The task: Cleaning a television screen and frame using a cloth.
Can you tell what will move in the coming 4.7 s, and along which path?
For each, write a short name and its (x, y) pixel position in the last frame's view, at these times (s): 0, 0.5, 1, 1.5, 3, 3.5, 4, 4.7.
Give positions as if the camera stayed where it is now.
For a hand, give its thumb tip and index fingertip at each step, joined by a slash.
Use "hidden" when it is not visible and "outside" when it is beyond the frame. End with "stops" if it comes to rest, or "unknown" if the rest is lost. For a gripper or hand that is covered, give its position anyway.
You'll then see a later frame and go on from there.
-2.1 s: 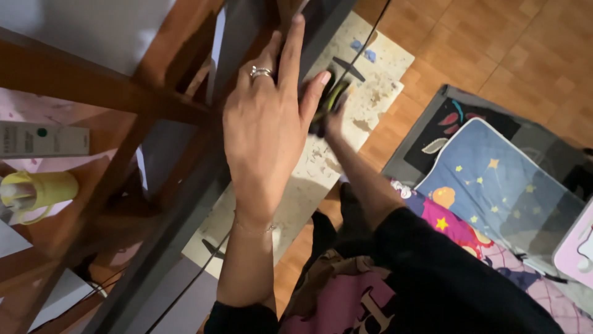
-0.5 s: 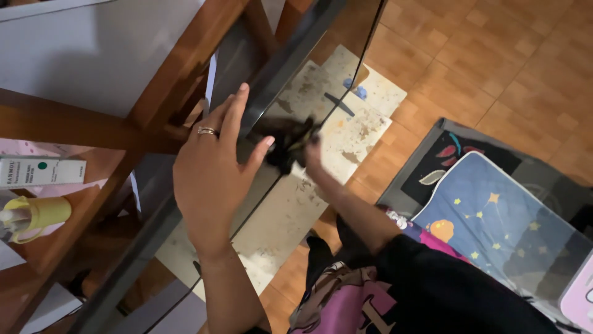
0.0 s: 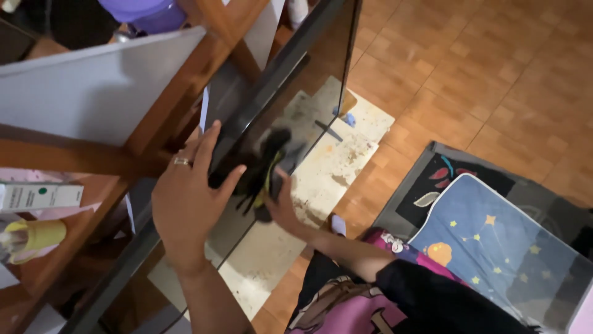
grey and yellow cleaning cloth: (276, 181) (319, 93) (302, 150) (263, 188) outside outside (104, 327) outside
left hand: (241, 165)/(216, 122) (242, 171)/(215, 128) (231, 187)/(203, 146) (231, 195)/(205, 156) unknown
right hand: (265, 191)/(276, 169) (306, 114)/(323, 79) (286, 161)/(294, 145) (258, 213)/(260, 187) outside outside (115, 329)/(85, 321) outside

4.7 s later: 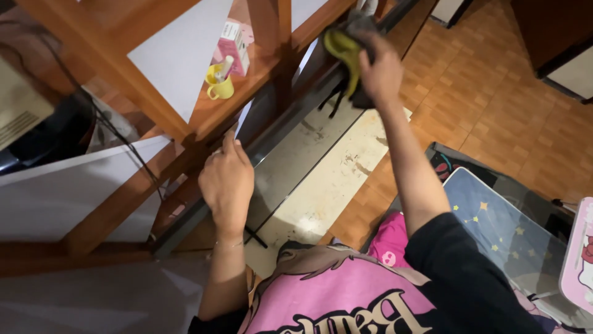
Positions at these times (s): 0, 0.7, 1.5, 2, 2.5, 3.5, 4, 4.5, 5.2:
grey and yellow cleaning cloth: (352, 56) (309, 99) (296, 113) (361, 56) (325, 99) (300, 179) (324, 141) (308, 162) (336, 137)
left hand: (235, 142)/(230, 135) (231, 152)/(208, 124) (235, 155)/(215, 126) (237, 154)/(222, 125) (240, 151)/(228, 124) (248, 148)/(240, 125) (246, 154)/(238, 132) stops
right hand: (359, 55)/(357, 34) (320, 107)/(311, 82) (312, 141)/(295, 117) (353, 80)/(354, 53) (317, 136)/(329, 110) (305, 166)/(310, 159) (331, 133)/(343, 120) (309, 150)/(324, 128) (338, 137)/(347, 121)

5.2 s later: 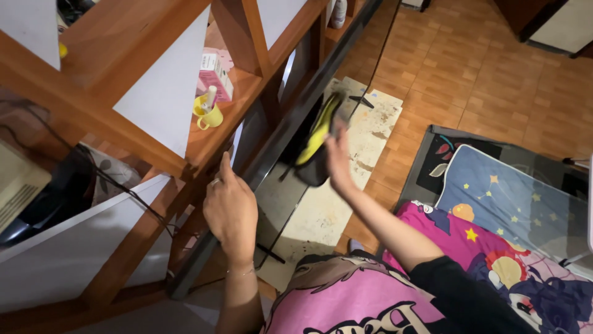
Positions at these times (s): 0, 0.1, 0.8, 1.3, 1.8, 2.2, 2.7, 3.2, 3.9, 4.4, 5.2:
grey and yellow cleaning cloth: (322, 139) (335, 115) (284, 129) (310, 91) (354, 30) outside (343, 26) outside (343, 68) (326, 116) (482, 134)
left hand: (232, 175)/(222, 155) (232, 175)/(222, 156) (234, 176)/(224, 156) (233, 173)/(224, 153) (224, 170)/(217, 151) (228, 158)/(213, 143) (293, 61)/(285, 48) (289, 66)/(281, 61) (291, 65)/(284, 63) (289, 60)/(283, 61) unknown
right hand: (324, 140)/(330, 122) (335, 130)/(340, 106) (268, 164)/(258, 147) (304, 107)/(298, 90) (347, 33)/(344, 19) outside (329, 50)/(326, 35) outside (339, 86)/(345, 68) (326, 110)/(341, 98) (496, 132)/(500, 123)

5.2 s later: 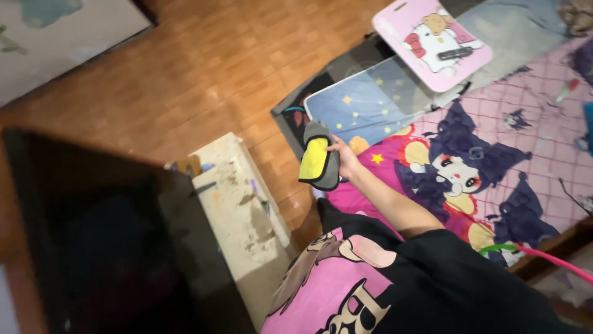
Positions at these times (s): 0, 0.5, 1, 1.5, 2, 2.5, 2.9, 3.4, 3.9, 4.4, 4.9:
grey and yellow cleaning cloth: (319, 158) (341, 126) (371, 111) (396, 101) (426, 100) (412, 101) (426, 102) (432, 104) (426, 101) (406, 69) (434, 63)
black remote control: (455, 54) (455, 54) (455, 54) (455, 54) (455, 54) (455, 54) (455, 54) (490, 38) (453, 3) outside outside
right hand: (325, 151)/(318, 132) (357, 121)/(359, 106) (387, 109)/(389, 103) (415, 108)/(424, 104) (436, 103)/(450, 108) (419, 107)/(428, 112) (429, 108)/(436, 114) (437, 109)/(442, 116) (430, 105)/(439, 105) (385, 85)/(413, 78) (422, 72)/(455, 65)

